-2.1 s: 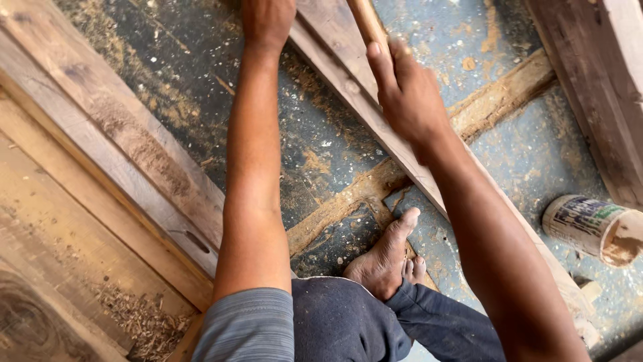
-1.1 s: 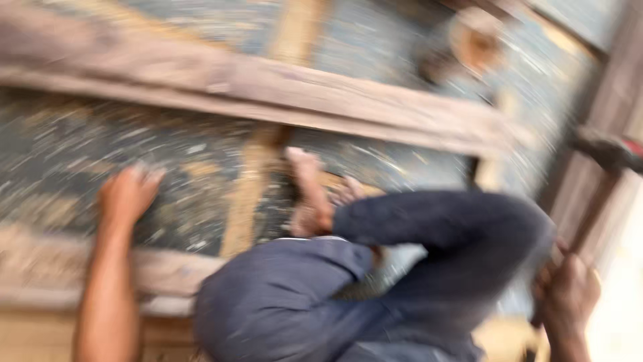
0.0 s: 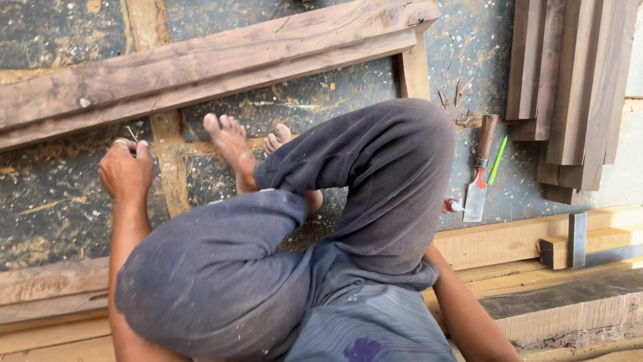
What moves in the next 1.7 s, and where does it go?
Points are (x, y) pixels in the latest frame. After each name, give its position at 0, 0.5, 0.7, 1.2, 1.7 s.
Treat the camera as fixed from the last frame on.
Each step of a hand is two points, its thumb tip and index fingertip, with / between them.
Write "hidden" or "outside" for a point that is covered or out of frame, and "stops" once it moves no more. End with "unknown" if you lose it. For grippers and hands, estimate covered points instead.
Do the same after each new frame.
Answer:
long rebated wooden beam: (181, 78) (181, 78) (195, 62) (214, 43) (213, 25)
steel nail: (132, 134) (139, 59) (141, 28) (185, 14) outside
left hand: (142, 141)/(136, 147) (147, 71)/(141, 70) (153, 46)/(149, 46) (183, 21)/(177, 29) outside/(164, 9)

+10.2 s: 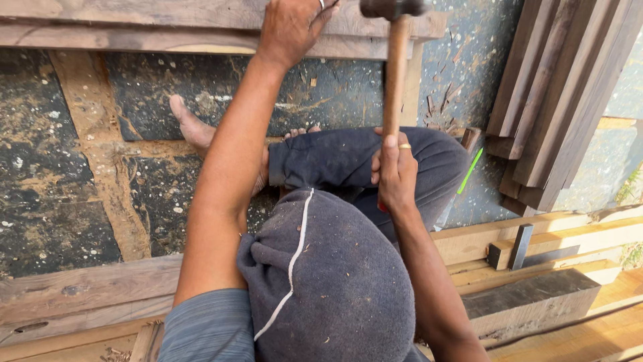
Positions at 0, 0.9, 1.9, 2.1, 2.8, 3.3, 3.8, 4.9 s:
ball-peen hammer with wooden handle: (395, 82) (409, 87) (405, 78) (407, 87) (401, 91) (401, 87) (406, 73) (381, 76)
steel nail: hidden outside (348, 11) hidden hidden hidden hidden outside
left hand: (334, 8)/outside (358, 1)/outside outside outside outside (365, 2)/outside (368, 9)/(359, 3) (101, 13)/(96, 3)
right hand: (391, 135)/(377, 131) (403, 120)/(381, 123) (404, 115)/(376, 113) (403, 122)/(376, 121) (398, 124)/(375, 124) (397, 125)/(379, 124) (403, 120)/(390, 121) (376, 116)/(358, 117)

